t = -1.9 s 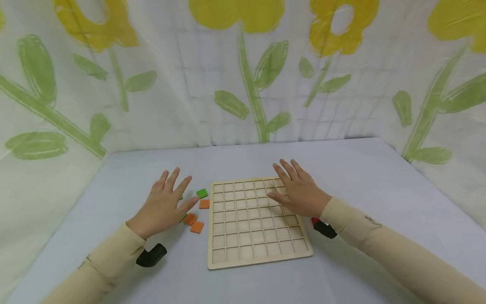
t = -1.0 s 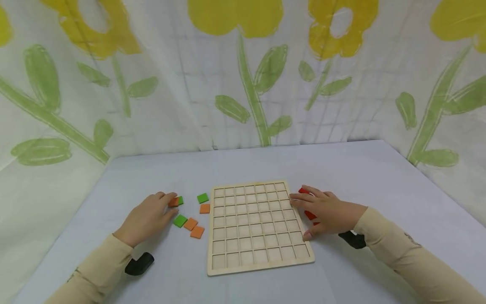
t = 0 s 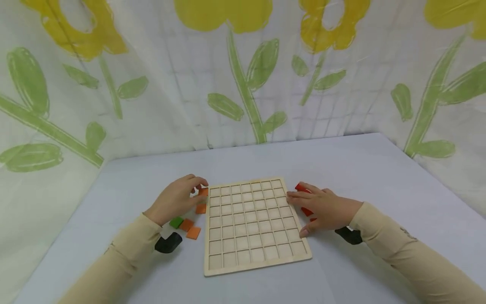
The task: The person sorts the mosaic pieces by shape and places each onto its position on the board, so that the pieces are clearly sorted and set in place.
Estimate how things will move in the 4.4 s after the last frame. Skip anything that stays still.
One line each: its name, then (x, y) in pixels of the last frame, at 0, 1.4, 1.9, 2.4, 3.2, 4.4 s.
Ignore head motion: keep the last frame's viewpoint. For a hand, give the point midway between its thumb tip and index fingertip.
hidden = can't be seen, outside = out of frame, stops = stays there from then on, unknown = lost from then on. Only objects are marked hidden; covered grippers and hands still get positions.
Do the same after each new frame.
orange square tile: (203, 193) (214, 200) stops
green square tile: hidden hidden hidden (172, 201) (186, 196) (225, 199)
left hand: (203, 193) (211, 203) (189, 195) (172, 201) (183, 199) (224, 202)

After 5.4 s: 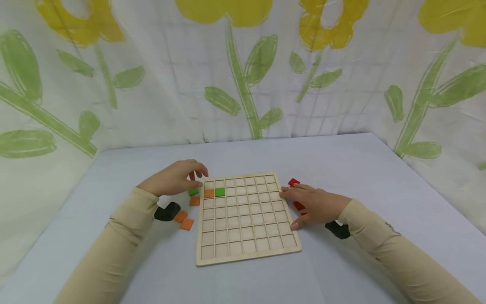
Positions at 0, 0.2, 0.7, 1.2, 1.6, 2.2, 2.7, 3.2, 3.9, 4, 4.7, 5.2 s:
green square tile: (194, 192) (194, 192) (193, 189) (193, 188) (200, 183) (231, 185) (232, 190) stops
left hand: (202, 182) (194, 182) (195, 192) (193, 192) (201, 186) (231, 187) (232, 194) (232, 194) (231, 193) (227, 188) (174, 209) (168, 217)

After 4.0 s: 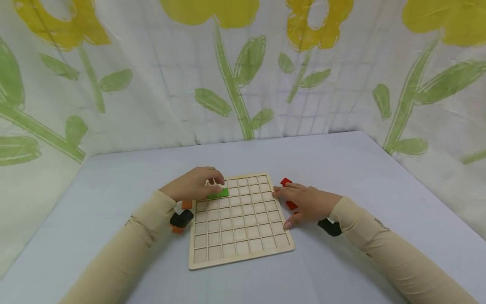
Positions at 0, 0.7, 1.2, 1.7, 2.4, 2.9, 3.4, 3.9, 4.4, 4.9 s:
green square tile: (163, 218) (163, 218) (161, 217) (172, 206) (228, 185) (234, 191) stops
left hand: (219, 190) (166, 213) (160, 221) (169, 208) (225, 189) (234, 195) (231, 195) (219, 192) (183, 199) (184, 207)

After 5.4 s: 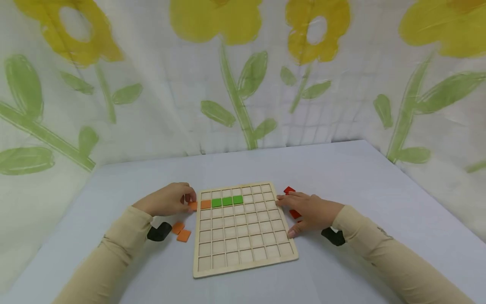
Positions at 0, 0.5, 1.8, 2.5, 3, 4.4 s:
orange square tile: (193, 206) (228, 194) (250, 198) stops
orange square tile: (178, 227) (178, 227) (178, 227) (178, 227) (177, 226) (241, 190)
left hand: (190, 207) (224, 197) (247, 203) (201, 206) (175, 229) (239, 196)

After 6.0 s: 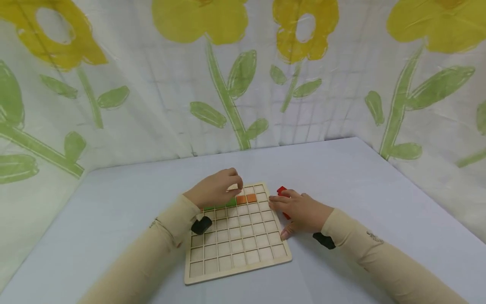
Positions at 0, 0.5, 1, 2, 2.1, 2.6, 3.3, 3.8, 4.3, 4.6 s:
orange square tile: (175, 241) (175, 241) (174, 241) (241, 195) (247, 192) (260, 194) stops
left hand: (238, 193) (183, 221) (170, 246) (240, 198) (246, 197) (258, 201) (259, 197) (261, 199) (201, 210) (190, 220)

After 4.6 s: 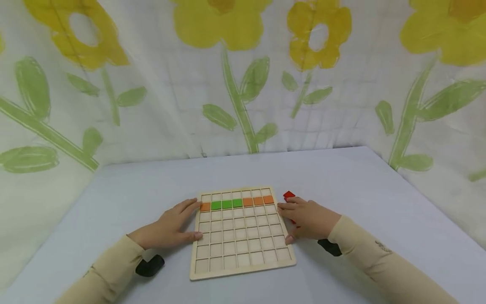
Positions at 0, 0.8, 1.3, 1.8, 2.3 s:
red quarter-circle tile: (289, 194) (289, 194) (288, 194) (282, 188) (216, 206)
right hand: (279, 224) (293, 199) (286, 198) (277, 193) (213, 212)

